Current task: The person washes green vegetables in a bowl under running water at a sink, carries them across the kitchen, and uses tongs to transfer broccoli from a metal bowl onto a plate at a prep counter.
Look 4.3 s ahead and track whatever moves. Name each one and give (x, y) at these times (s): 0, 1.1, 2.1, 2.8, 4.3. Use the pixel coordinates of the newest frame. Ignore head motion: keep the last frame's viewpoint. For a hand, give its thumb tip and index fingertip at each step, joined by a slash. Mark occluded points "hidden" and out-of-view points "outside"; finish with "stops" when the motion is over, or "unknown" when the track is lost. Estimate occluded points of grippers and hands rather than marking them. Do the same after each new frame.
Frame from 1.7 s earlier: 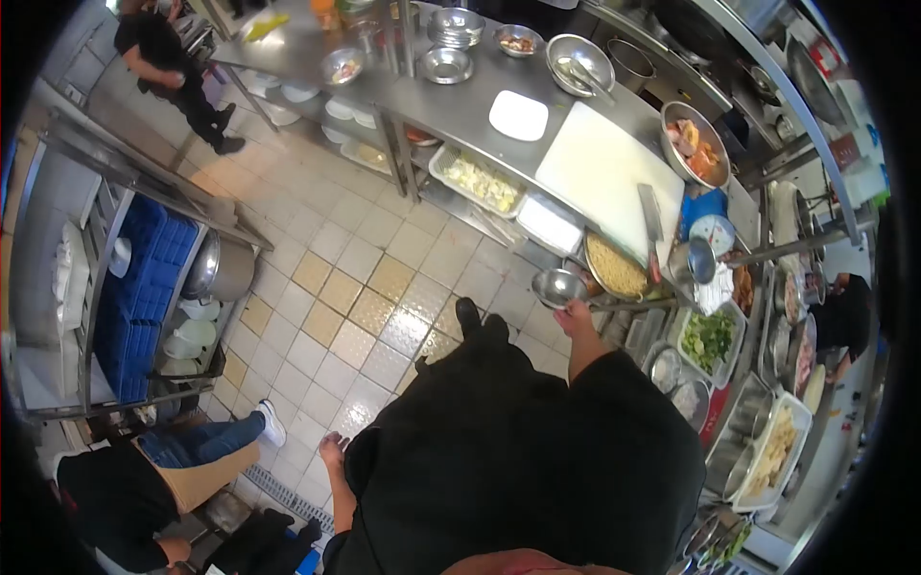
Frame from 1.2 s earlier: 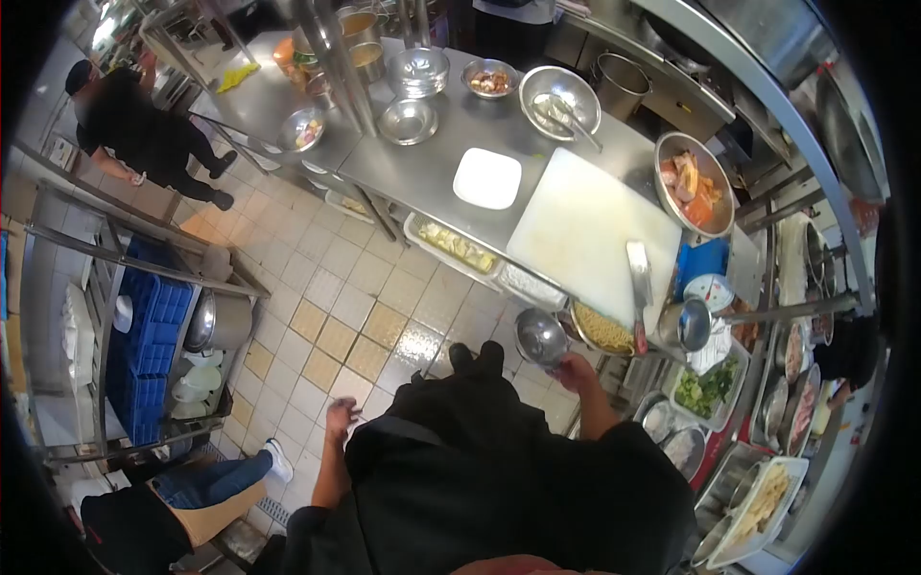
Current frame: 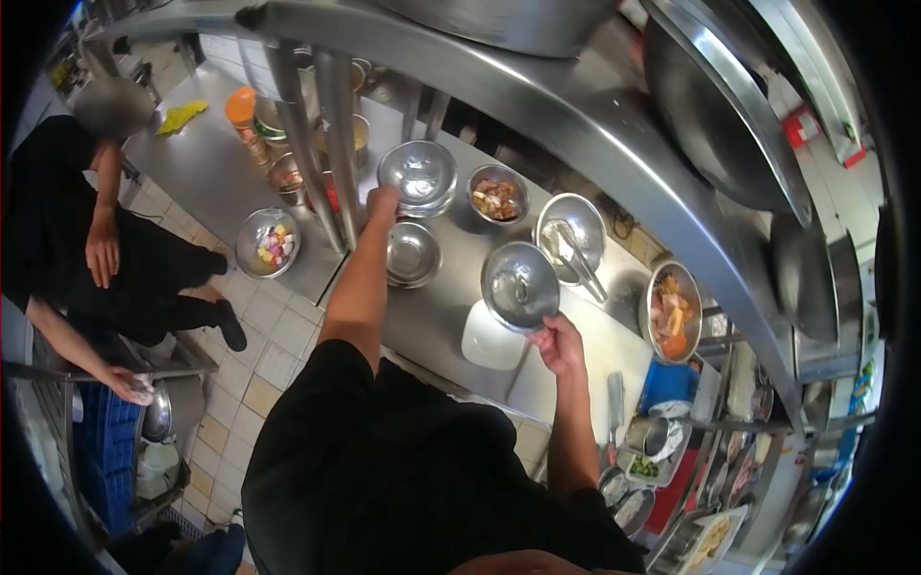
small steel bowl: (520, 285) (429, 163) (429, 180) stops
white paper order ticket: hidden (284, 64) hidden (425, 300) hidden
left hand: (397, 190)/(397, 191) (398, 181)/(392, 182) (182, 118)/(195, 106) (447, 327)/(448, 318) (486, 418)/(485, 410)
right hand: (550, 319)/(544, 314) (455, 224)/(451, 222) (481, 306)/(476, 301) (460, 327)/(456, 313) (661, 447)/(672, 448)

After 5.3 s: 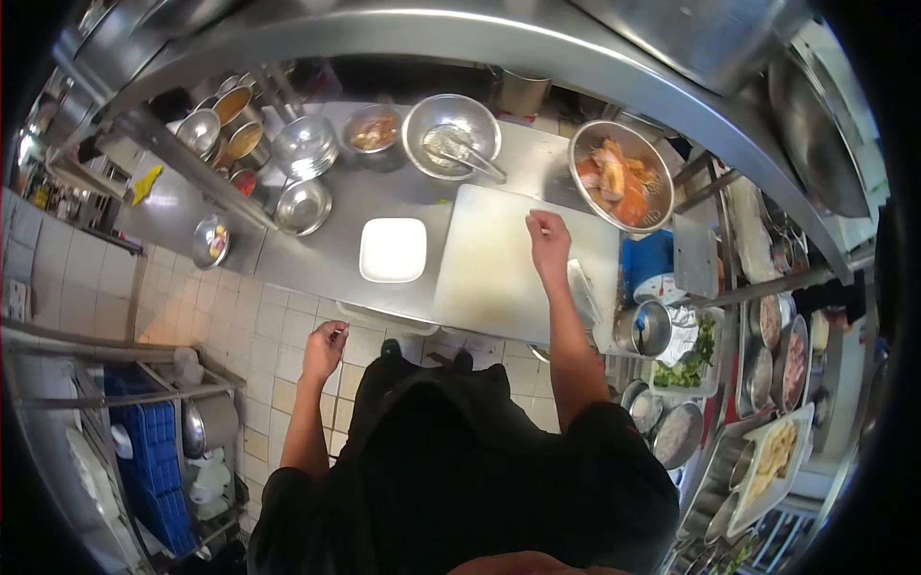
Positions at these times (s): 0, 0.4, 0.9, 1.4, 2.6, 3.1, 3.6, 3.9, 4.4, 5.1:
metal tongs: (469, 155) (462, 150) (431, 103) (462, 123) (483, 188) (488, 220) (478, 207) (491, 204) (499, 211) (494, 202)
left hand: (345, 334)/(344, 327) (301, 338)/(300, 330) (277, 353)/(276, 347) (276, 345)/(275, 339) unknown
right hand: (529, 219)/(533, 215) (479, 179)/(485, 160) (422, 125)/(451, 114) (446, 141)/(474, 131) (463, 224)/(481, 217) (469, 259)/(484, 251) (461, 245)/(474, 238) (469, 243)/(484, 236) (479, 251)/(492, 246) (473, 245)/(487, 238)

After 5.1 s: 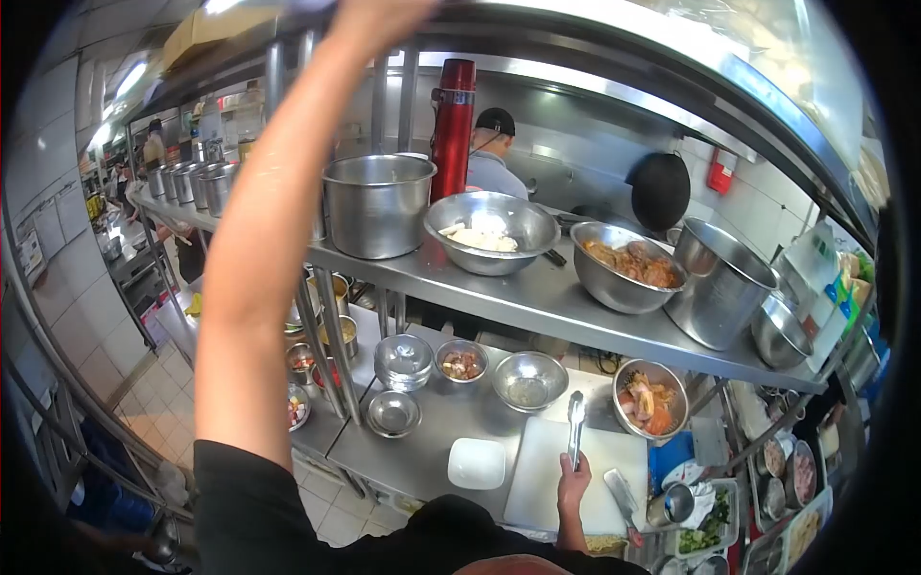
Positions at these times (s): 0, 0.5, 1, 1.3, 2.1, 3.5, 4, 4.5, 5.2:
metal tongs: (576, 428) (578, 429) (590, 441) (580, 430) (610, 444) (562, 435) hidden hidden (576, 457)
light purple cloth: hidden hidden hidden (645, 50) (700, 34) hidden hidden hidden hidden
left hand: outside outside outside (692, 66)/(720, 56) (747, 110)/(757, 95) (394, 104)/(385, 82) unknown
right hand: (565, 457)/(571, 453) (566, 458)/(571, 454) (578, 468)/(582, 466) (569, 458)/(573, 456) (594, 467)/(597, 466) (557, 457)/(561, 460) unknown

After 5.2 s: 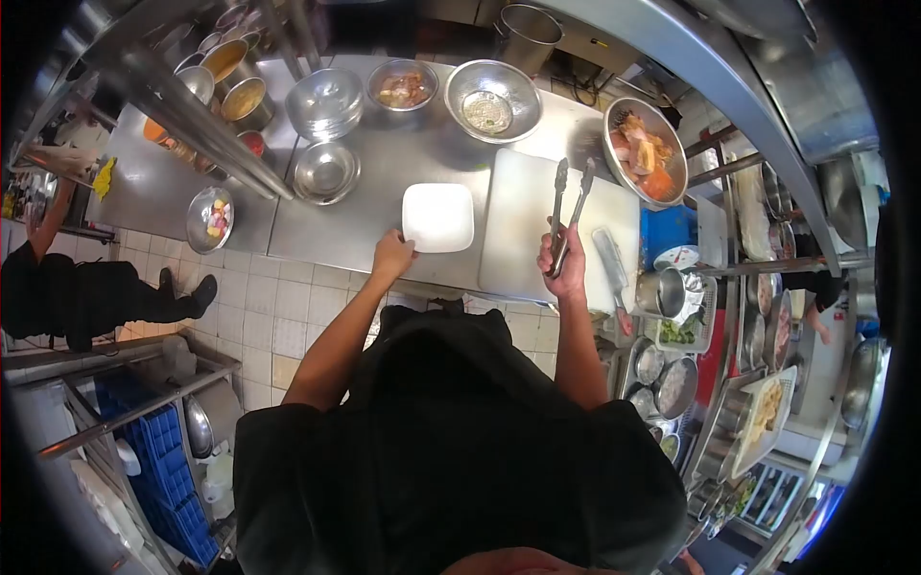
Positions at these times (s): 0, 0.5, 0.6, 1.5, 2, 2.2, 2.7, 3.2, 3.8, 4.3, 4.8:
metal tongs: (566, 216) (547, 226) (546, 227) (505, 225) (494, 232) (497, 245) (532, 219) (514, 127) (472, 180) (501, 129) (503, 156)
white square plate: (437, 217) (438, 186) stops
broccoli floret: hidden hidden hidden hidden hidden hidden hidden hidden (427, 169) (397, 159) (397, 159)
left hand: (412, 242)/(406, 241) (405, 198)/(399, 201) (402, 197)/(394, 198) (73, 86)/(64, 72) (195, 81)/(140, 84) (200, 82)/(187, 86) (201, 76)/(192, 78) (197, 79)/(187, 77) (198, 82)/(188, 83) stops
right hand: (575, 225)/(553, 225) (553, 236)/(538, 241) (553, 237)/(537, 240) (512, 233)/(497, 239) (502, 241)/(486, 249) (502, 253)/(488, 260) (525, 236)/(520, 244) (522, 140)/(537, 133) (489, 193)/(500, 183) (513, 143)/(527, 141) (502, 167)/(509, 166)

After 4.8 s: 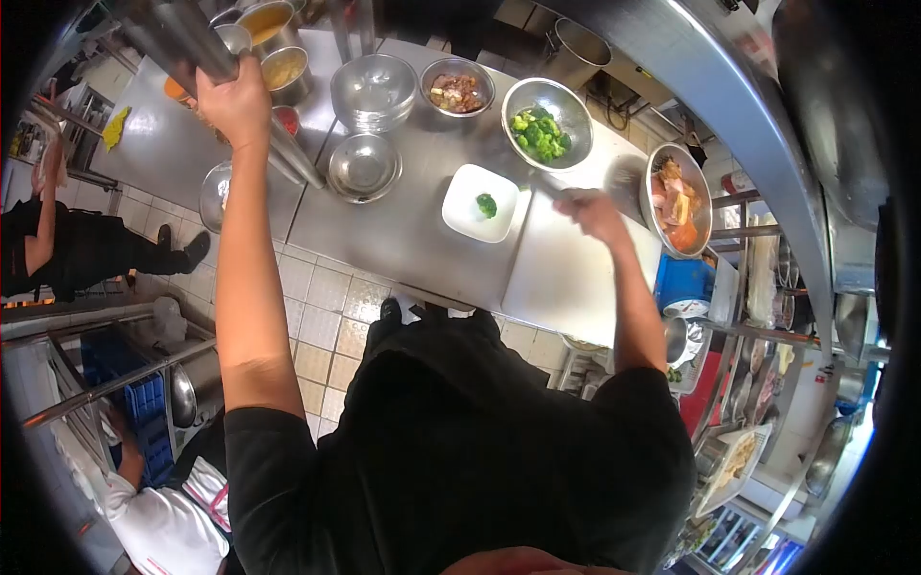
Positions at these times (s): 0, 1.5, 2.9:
metal tongs: (557, 193) (518, 222) (503, 190)
right hand: (556, 205)/(560, 202) (546, 238)/(546, 215) (525, 204)/(537, 193)

